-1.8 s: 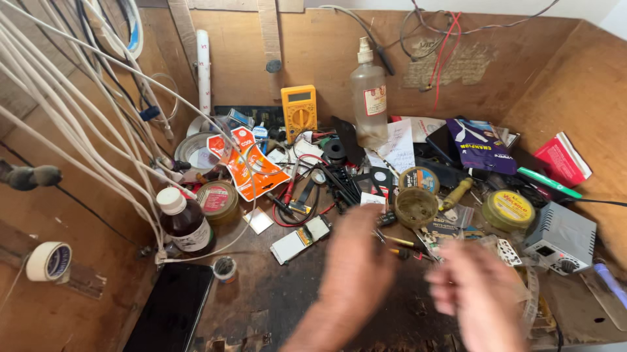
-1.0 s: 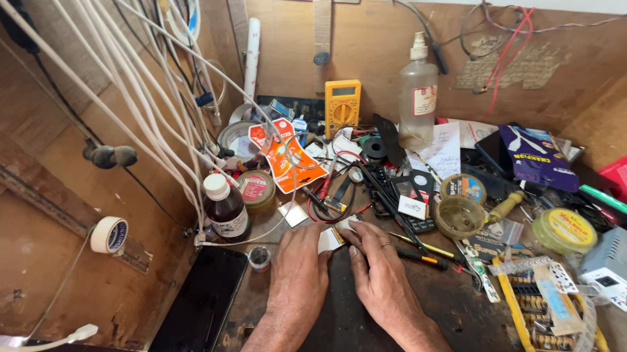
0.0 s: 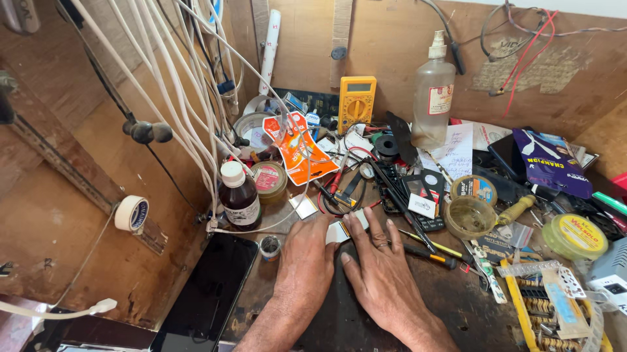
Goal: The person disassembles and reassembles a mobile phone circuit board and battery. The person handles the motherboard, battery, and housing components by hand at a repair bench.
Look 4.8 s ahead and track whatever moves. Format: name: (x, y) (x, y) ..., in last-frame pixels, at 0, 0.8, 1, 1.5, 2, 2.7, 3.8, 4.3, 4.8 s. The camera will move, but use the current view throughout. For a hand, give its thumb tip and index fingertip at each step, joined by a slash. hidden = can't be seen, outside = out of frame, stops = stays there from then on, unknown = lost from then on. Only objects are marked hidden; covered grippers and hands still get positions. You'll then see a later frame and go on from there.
phone circuit board with screen: (342, 230) (345, 230) (347, 231) (350, 228) (356, 225) (360, 227) stops
left hand: (332, 247)/(330, 218) (331, 247)/(331, 216) (333, 244)/(332, 219) (354, 237)/(347, 210) (362, 234)/(359, 206) (360, 238)/(357, 202) stops
right hand: (344, 259)/(352, 217) (361, 261)/(359, 228) (361, 262)/(358, 229) (367, 263)/(364, 231) (397, 253)/(397, 224) (399, 252)/(404, 230) (388, 257)/(390, 228) (450, 194)/(447, 188) (440, 201)/(437, 191)

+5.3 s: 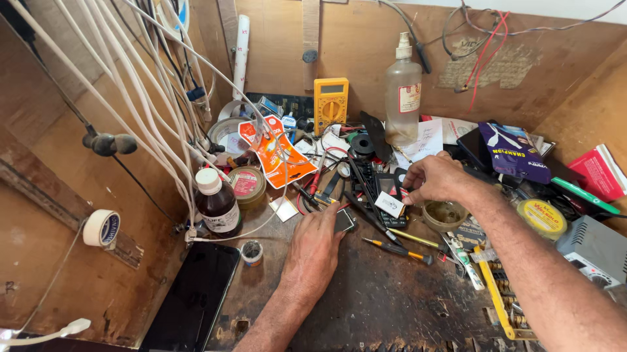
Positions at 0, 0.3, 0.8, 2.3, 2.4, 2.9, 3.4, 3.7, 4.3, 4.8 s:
phone circuit board with screen: (341, 222) (343, 222) (324, 233) (324, 233) (324, 233) (324, 233) (333, 231) (339, 229) stops
red phone battery: (404, 194) (404, 192) (406, 197) (406, 196) (406, 196) (410, 199) (420, 191) (364, 248) (362, 256) (361, 259)
left hand: (338, 235)/(334, 204) (343, 234)/(339, 203) (410, 230)/(401, 180) (405, 227)/(387, 174) (406, 227)/(388, 172) (407, 225)/(386, 164) (367, 191)/(357, 168) (332, 230)/(329, 210) (338, 243)/(335, 222) (337, 244)/(334, 220)
right hand: (408, 204)/(410, 186) (408, 201)/(409, 189) (412, 205)/(414, 189) (409, 194)/(412, 194) (410, 198)/(413, 196) (419, 191)/(418, 181) (440, 182)/(445, 172) (375, 237)/(380, 232) (373, 253)/(374, 241) (368, 260)/(369, 247)

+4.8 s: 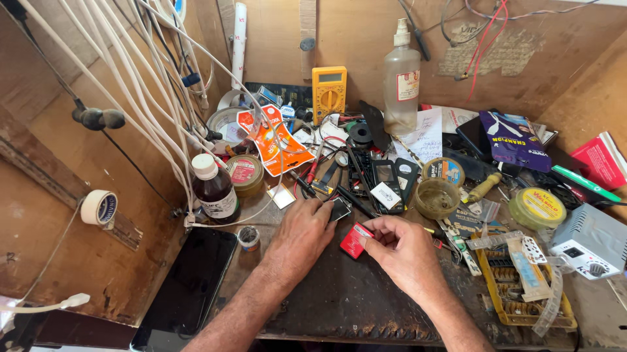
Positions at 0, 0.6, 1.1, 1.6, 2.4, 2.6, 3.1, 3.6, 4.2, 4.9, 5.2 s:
phone circuit board with screen: (336, 210) (319, 224) (331, 220) (330, 222) (329, 223) (330, 224) (327, 226) (325, 227) stops
red phone battery: (356, 241) (377, 221) (353, 222) (380, 223) (370, 224) (368, 224) (362, 225) (335, 224) stops
left hand: (332, 226)/(330, 203) (318, 200)/(325, 207) (322, 204)/(334, 204) (321, 205)/(336, 201) (328, 211)/(335, 204) (329, 212)/(336, 205) (327, 214)/(335, 208) stops
right hand: (362, 242)/(364, 230) (392, 219)/(383, 214) (368, 216)/(363, 209) (383, 202)/(375, 207) (349, 231)/(351, 241) (350, 230)/(353, 243) (358, 213)/(352, 206) (340, 211)/(338, 206) (338, 216)/(335, 211) (338, 236)/(332, 212) (340, 241)/(331, 213)

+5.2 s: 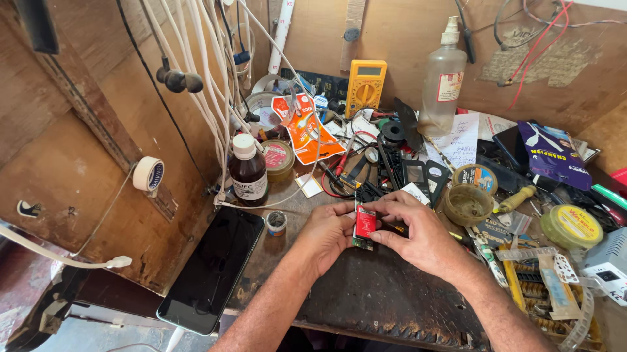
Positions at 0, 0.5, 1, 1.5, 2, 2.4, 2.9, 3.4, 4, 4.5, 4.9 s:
phone circuit board with screen: (360, 225) (361, 225) (360, 225) (360, 226) (376, 213) (389, 189) (392, 185) stops
red phone battery: (365, 223) (365, 222) (367, 224) (367, 225) (376, 203) hidden hidden hidden hidden hidden hidden
left hand: (361, 213)/(370, 208) (360, 214)/(370, 207) (361, 214)/(372, 208) (361, 216)/(372, 210) (365, 190)/(375, 202) (362, 177)/(365, 197) (386, 173)/(387, 164) (396, 172)/(403, 169) stops
right hand: (372, 237)/(365, 209) (372, 239)/(365, 208) (370, 249)/(364, 205) (372, 248)/(369, 209) (389, 220)/(379, 202) (420, 189)/(406, 191) (427, 186)/(392, 181) (434, 182)/(398, 179) stops

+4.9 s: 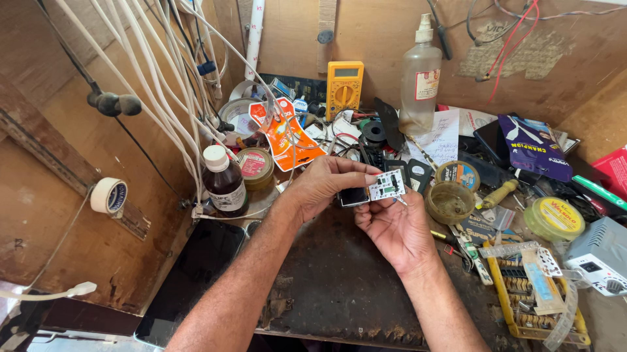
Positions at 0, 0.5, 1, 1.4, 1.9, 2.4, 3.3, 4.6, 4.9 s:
phone circuit board with screen: (372, 189) (371, 189) (370, 190) (370, 189) (371, 190) (371, 190) (399, 179) (387, 163) (386, 165)
left hand: (370, 179)/(378, 175) (368, 180)/(378, 175) (367, 180)/(377, 175) (366, 180)/(377, 176) (367, 180)/(377, 177) (366, 180)/(377, 176) (317, 162)/(326, 164) (360, 180)/(343, 143) (361, 180)/(340, 144)
right hand: (405, 186)/(374, 184) (406, 186)/(373, 186) (404, 187)/(374, 185) (404, 188)/(374, 185) (404, 187)/(375, 185) (407, 188)/(375, 186) (441, 185)/(395, 170) (421, 168)/(386, 160) (423, 171)/(386, 162)

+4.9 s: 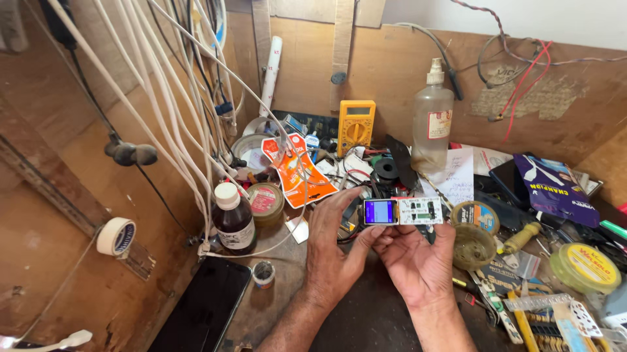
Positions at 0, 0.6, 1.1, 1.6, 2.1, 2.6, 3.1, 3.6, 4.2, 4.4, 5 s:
phone circuit board with screen: (403, 211) (412, 215) (411, 216) (410, 219) (412, 220) (414, 219) stops
left hand: (377, 228)/(356, 191) (348, 219)/(348, 202) (354, 221)/(351, 203) (389, 200)/(397, 197) (402, 209)/(409, 206) (405, 210)/(413, 202) (409, 235)/(428, 206) (409, 234)/(428, 207) (408, 234)/(427, 210) (408, 234)/(426, 207) (359, 177)/(364, 181)
right hand: (442, 218)/(402, 207) (451, 223)/(412, 204) (451, 228)/(413, 207) (450, 228)/(408, 207) (448, 223)/(411, 210) (455, 228)/(415, 207) (451, 225)/(411, 207) (450, 222)/(412, 209) (450, 222)/(409, 210) (451, 223)/(409, 211) (455, 224)/(417, 206)

